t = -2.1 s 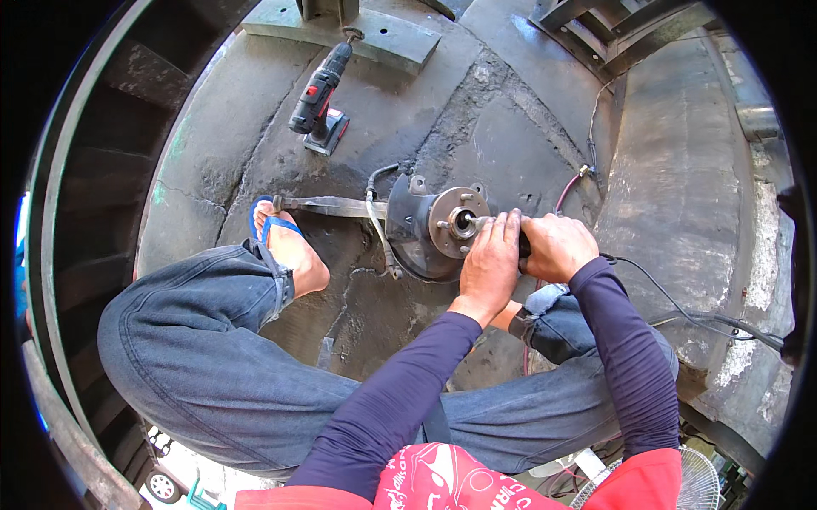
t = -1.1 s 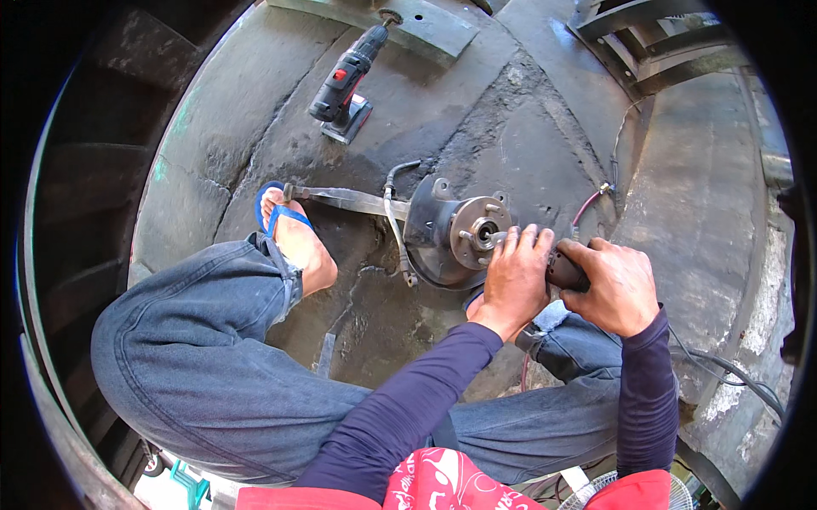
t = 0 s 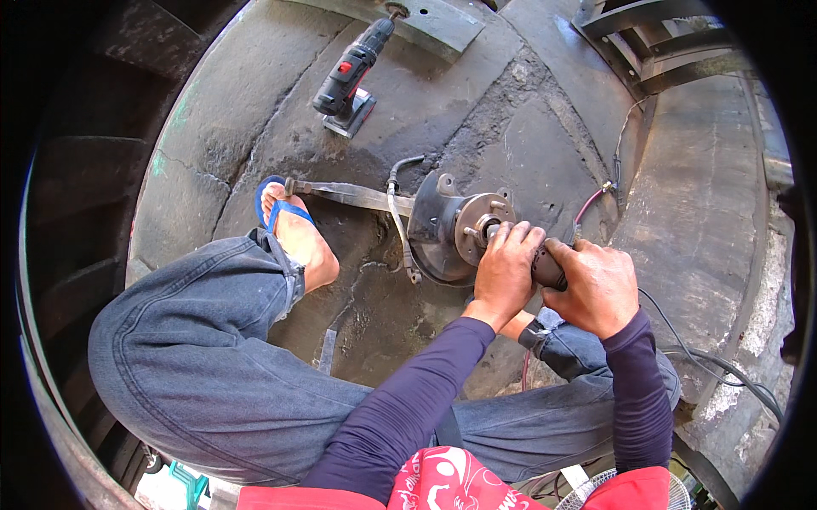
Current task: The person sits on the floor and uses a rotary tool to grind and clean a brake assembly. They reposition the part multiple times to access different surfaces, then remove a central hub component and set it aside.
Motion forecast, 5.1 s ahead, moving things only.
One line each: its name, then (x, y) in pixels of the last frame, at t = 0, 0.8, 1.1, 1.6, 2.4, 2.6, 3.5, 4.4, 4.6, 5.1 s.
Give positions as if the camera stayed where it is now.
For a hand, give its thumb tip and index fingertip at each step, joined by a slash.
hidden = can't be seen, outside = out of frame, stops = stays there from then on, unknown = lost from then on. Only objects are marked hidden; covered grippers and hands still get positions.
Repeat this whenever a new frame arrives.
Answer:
gray corded rotary tool: (543, 263) (557, 265) (562, 264) (555, 258) (561, 257) (564, 263) (545, 262) (547, 261) (560, 264) (568, 267)
left hand: (529, 266)/(541, 230) (538, 269)/(548, 234) (545, 264)/(552, 233) (534, 262)/(544, 228) (537, 261)/(546, 227) (538, 264)/(551, 230) (532, 265)/(541, 229) (534, 258)/(543, 232) (542, 263)/(552, 232) (548, 267)/(554, 233)
right hand: (559, 290)/(559, 254) (573, 294)/(567, 258) (577, 288)/(572, 250) (571, 288)/(564, 240) (571, 286)/(567, 241) (571, 289)/(570, 248) (560, 288)/(561, 252) (561, 288)/(562, 254) (573, 294)/(569, 252) (579, 295)/(576, 253)

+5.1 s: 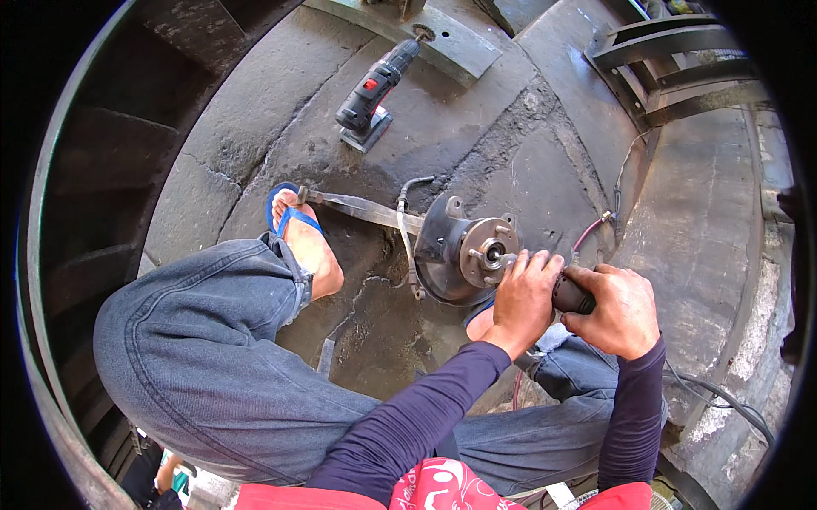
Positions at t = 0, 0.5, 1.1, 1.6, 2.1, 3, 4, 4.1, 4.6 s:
gray corded rotary tool: (566, 292) (574, 287) (579, 291) (558, 301) (556, 307) (563, 322) (513, 304) stops
left hand: (547, 291)/(555, 259) (557, 280)/(566, 252) (559, 284)/(567, 255) (541, 288)/(556, 265) (539, 290)/(553, 266) (553, 311)/(565, 295) (510, 283)/(503, 291) stops
right hand: (575, 318)/(574, 279) (582, 314)/(583, 270) (586, 319)/(588, 271) (563, 331)/(571, 281) (557, 336)/(567, 286) (562, 346)/(581, 305) (501, 322)/(519, 281) stops

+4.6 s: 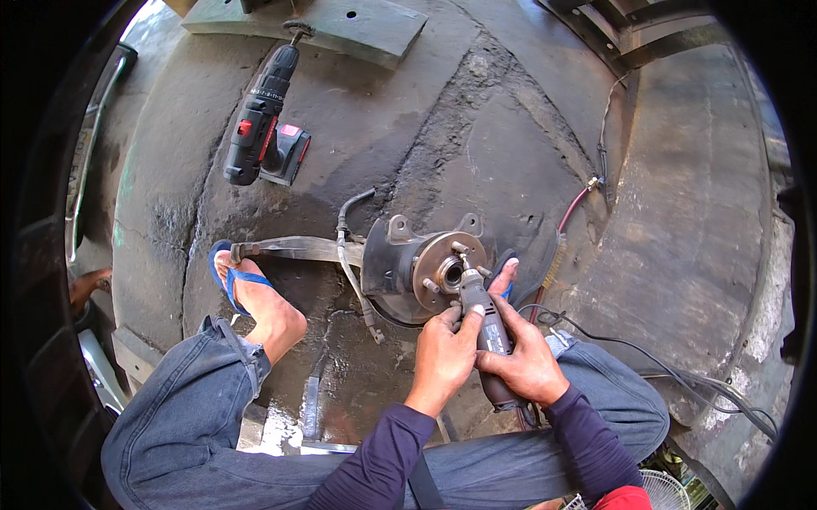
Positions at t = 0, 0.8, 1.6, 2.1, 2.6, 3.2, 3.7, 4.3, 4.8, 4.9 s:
gray corded rotary tool: (489, 330) (496, 332) (487, 331) (502, 329) (504, 334) (492, 327) (495, 329) (526, 319) (527, 275) (524, 276)
left hand: (477, 310)/(475, 315) (480, 310)/(483, 322) (470, 305)/(477, 316) (484, 301)/(487, 318) (490, 309)/(490, 318) (475, 298)/(475, 315) (479, 301)/(484, 315) (519, 305)/(513, 304) (517, 286)/(529, 287) (515, 286)/(529, 289)
right hand: (470, 358)/(490, 294) (481, 360)/(494, 298) (476, 360)/(488, 295) (485, 356)/(500, 291) (489, 366)/(502, 300) (479, 358)/(486, 290) (482, 362)/(492, 290) (518, 361)/(527, 290) (527, 296)/(517, 243) (526, 299)/(517, 246)

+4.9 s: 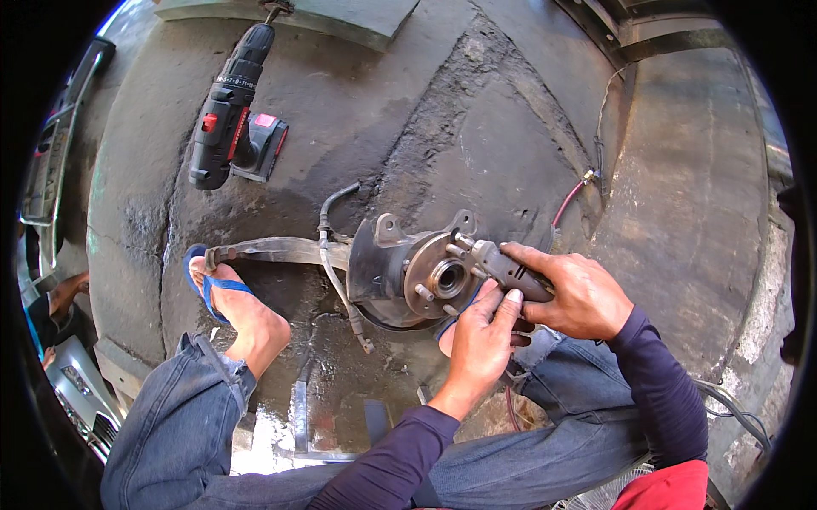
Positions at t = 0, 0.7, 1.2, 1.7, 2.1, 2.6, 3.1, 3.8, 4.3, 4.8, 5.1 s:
gray corded rotary tool: (523, 280) (533, 289) (539, 289) (532, 284) (529, 281) (526, 278) (508, 302) stops
left hand: (514, 292)/(528, 292) (527, 301)/(535, 304) (534, 301)/(542, 304) (528, 297)/(535, 302) (523, 293)/(533, 296) (514, 289)/(531, 291) (478, 301)/(505, 296) (476, 309)/(507, 311) stops
right hand: (526, 306)/(517, 248) (539, 320)/(526, 258) (545, 318)/(528, 256) (543, 311)/(522, 254) (542, 307)/(517, 248) (537, 308)/(513, 245) (511, 326)/(486, 281) (506, 330)/(474, 291) (497, 343)/(483, 294) (502, 331)/(481, 295) (500, 328)/(479, 296)

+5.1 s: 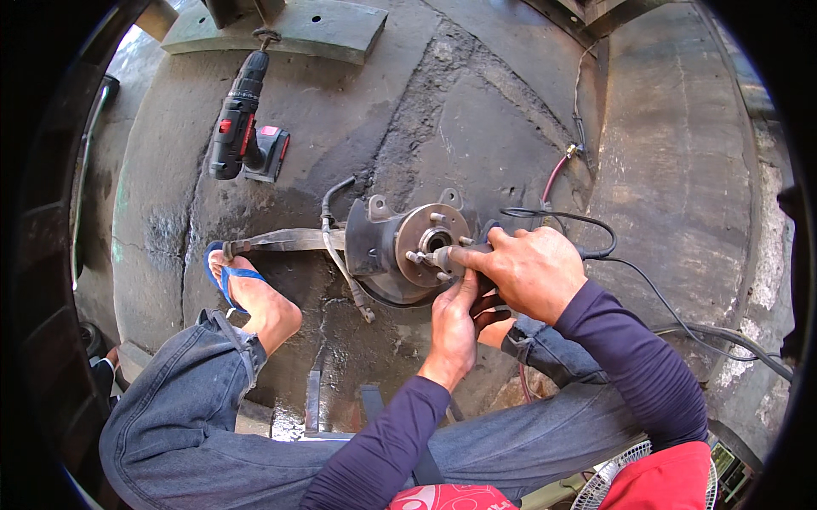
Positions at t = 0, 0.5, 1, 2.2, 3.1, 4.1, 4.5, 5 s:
gray corded rotary tool: (495, 260) (498, 253) (497, 254) (500, 255) (493, 264) (497, 271) (495, 266) (515, 268)
left hand: (464, 268)/(495, 271) (466, 261)/(496, 266) (467, 263)/(495, 267) (471, 265)/(500, 266) (462, 268)/(489, 266) (467, 280)/(494, 278) (466, 276)/(495, 278) (491, 280)/(517, 287)
right hand: (488, 285)/(464, 255) (492, 283)/(466, 249) (490, 287)/(463, 250) (505, 281)/(466, 247) (486, 301)/(462, 248) (492, 292)/(478, 268) (485, 287)/(462, 264) (508, 281)/(499, 272)

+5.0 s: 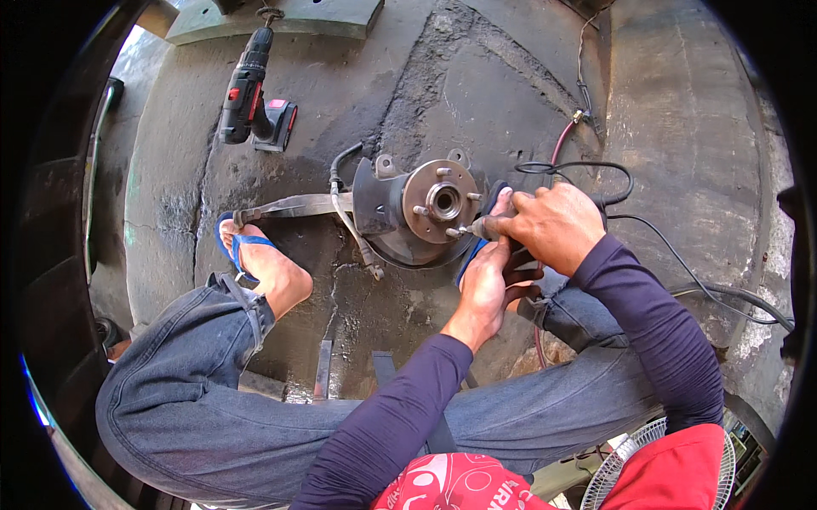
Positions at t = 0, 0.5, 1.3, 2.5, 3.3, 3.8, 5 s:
gray corded rotary tool: (525, 222) (517, 212) (510, 202) (509, 199) (494, 282) (470, 274) (592, 256)
left hand: (500, 235)/(528, 244) (486, 226)/(513, 224) (479, 223)/(506, 219) (481, 222)/(509, 219) (492, 256)/(497, 261) (472, 255)/(469, 264) (547, 204)/(559, 220)
right hand: (517, 234)/(509, 226) (511, 228)/(509, 220) (496, 219)/(498, 215) (492, 216)/(495, 214) (482, 301)/(506, 244) (459, 294)/(477, 241) (586, 292)/(614, 234)

